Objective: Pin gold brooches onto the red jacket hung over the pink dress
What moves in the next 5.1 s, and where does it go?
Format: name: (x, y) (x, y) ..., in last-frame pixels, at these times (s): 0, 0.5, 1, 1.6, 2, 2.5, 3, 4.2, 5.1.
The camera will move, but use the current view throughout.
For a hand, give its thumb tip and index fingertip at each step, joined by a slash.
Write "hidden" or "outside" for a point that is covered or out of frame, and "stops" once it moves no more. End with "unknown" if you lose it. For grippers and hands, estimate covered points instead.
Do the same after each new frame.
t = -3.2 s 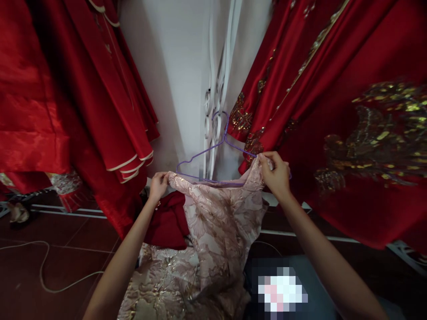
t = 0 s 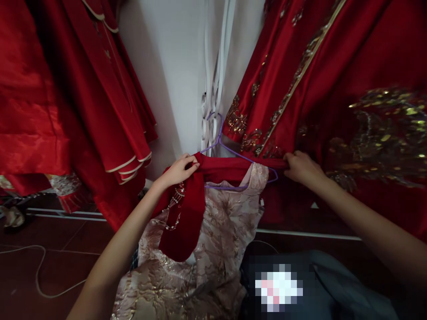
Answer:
red jacket with gold clasps: (193, 191) (205, 188) (219, 199) (217, 197) stops
left hand: (199, 166)/(196, 171) (203, 176)/(201, 174) (198, 188)/(197, 185) (209, 197)/(201, 189) (210, 197)/(210, 195) (213, 201)/(214, 202) (211, 199)/(210, 189) (213, 196)/(211, 191) (214, 194)/(216, 189)
right hand: (279, 167)/(283, 164) (233, 175)/(235, 175) (220, 195)/(224, 192) (222, 198)/(219, 189) (217, 195)/(217, 189) (217, 193)/(216, 189) (219, 193)/(217, 188) (218, 193)/(216, 188) (218, 192)/(217, 185)

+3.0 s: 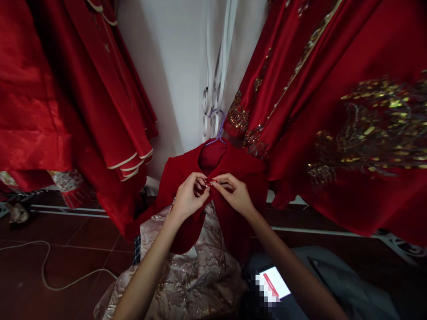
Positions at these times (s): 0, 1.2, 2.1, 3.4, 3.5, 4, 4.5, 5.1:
left hand: (208, 192)/(208, 183) (210, 190)/(208, 184) (211, 187)/(213, 182) (208, 187)/(213, 185) (209, 186)/(213, 185) (196, 214)/(192, 194) (187, 209)/(192, 206) (223, 220)/(228, 211)
right hand: (216, 186)/(214, 181) (215, 187)/(213, 182) (215, 185)/(215, 179) (213, 184)/(214, 177) (213, 183)/(214, 176) (224, 207)/(226, 202) (232, 222)/(235, 210) (205, 198)/(207, 193)

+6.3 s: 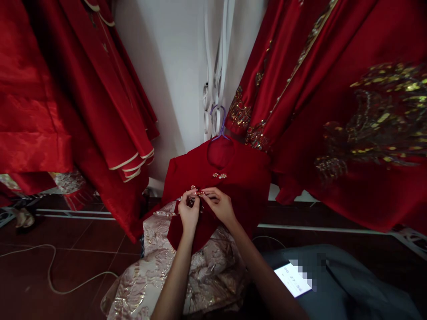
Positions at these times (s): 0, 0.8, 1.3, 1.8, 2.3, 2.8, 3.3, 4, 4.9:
left hand: (197, 198)/(196, 192) (197, 197)/(198, 192) (197, 195)/(197, 192) (205, 222)/(204, 215) (209, 218)/(207, 215) stops
right hand: (205, 196)/(203, 192) (204, 194)/(201, 191) (205, 193)/(201, 188) (221, 222)/(221, 215) (219, 219)/(222, 216) (217, 218)/(215, 217) (215, 220)/(214, 214) (215, 219)/(213, 213) (216, 219)/(212, 210)

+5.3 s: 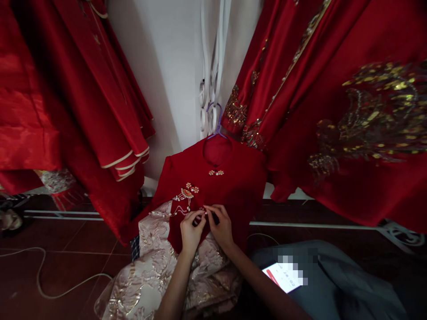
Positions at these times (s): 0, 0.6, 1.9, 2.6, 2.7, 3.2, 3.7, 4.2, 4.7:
red jacket with gold clasps: (211, 189) (211, 190) (212, 190) (212, 190) (213, 190) (214, 190) (217, 189) (221, 189) (196, 194)
left hand: (204, 218)/(205, 213) (204, 219)/(205, 212) (192, 198)/(194, 198) (192, 190)/(193, 187) (191, 190)/(192, 188) (212, 181)/(213, 178) (222, 174)/(221, 173) (212, 170)/(213, 164) (168, 159)/(169, 150)
right hand: (211, 213)/(206, 207) (216, 218)/(213, 213) stops

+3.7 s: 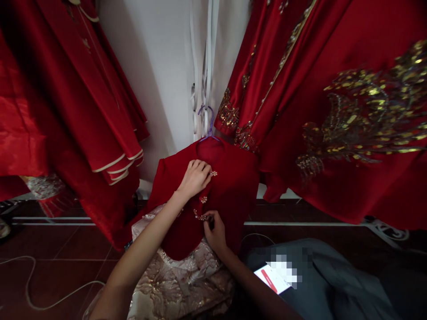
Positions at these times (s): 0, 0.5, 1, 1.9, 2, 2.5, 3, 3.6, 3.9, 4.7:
pink brocade dress: (197, 267) (197, 267) (197, 267) (211, 227) (212, 227) (210, 228) (213, 229) (215, 227) (216, 227) (212, 227)
red jacket with gold clasps: (206, 192) (204, 193) (185, 197) (164, 230) stops
left hand: (214, 176)/(214, 175) (204, 172)/(205, 166) (161, 162)/(161, 153) (175, 161)/(172, 156) (176, 158)/(175, 158) (165, 179)/(159, 188) (206, 186)/(208, 187) (206, 189)/(207, 190) (211, 191)/(212, 192) (163, 171)/(163, 172)
right hand: (208, 223)/(205, 217) (215, 176)/(216, 168) (228, 158)/(237, 158) (248, 161)/(245, 159) (249, 161)/(247, 159) (260, 178)/(260, 180) (268, 170)/(266, 168) (268, 159)/(266, 157) (249, 154)/(246, 152) (250, 151)/(249, 151)

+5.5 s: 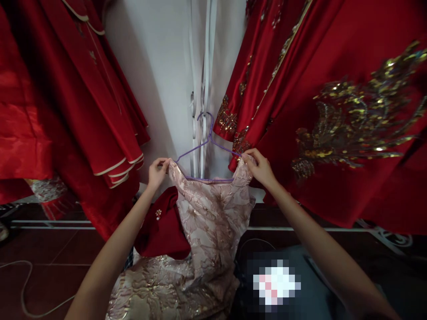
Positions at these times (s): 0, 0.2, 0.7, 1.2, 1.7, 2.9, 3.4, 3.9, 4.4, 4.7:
pink brocade dress: (209, 228) (208, 229) (210, 230) (209, 235) (204, 237) stops
red jacket with gold clasps: (163, 229) (163, 229) (161, 218) (174, 209) (168, 201) (177, 193) (192, 173) (201, 169) (199, 185) (200, 185)
left hand: (169, 162)/(170, 163) (177, 175)/(168, 162) (156, 185)/(155, 188) (186, 152)/(187, 151) (174, 155)/(176, 162) (183, 159)/(185, 165) (186, 171)/(187, 167) (187, 182)/(184, 180) (202, 188)/(198, 180) (200, 188)/(198, 185)
right hand: (245, 157)/(244, 157) (244, 157)/(244, 158) (243, 155)/(242, 157) (242, 160)/(249, 166) (198, 175)/(192, 174) (274, 167)/(275, 159) (209, 164)/(213, 175) (225, 179)/(228, 177) (210, 187)/(209, 182) (210, 189)/(210, 184)

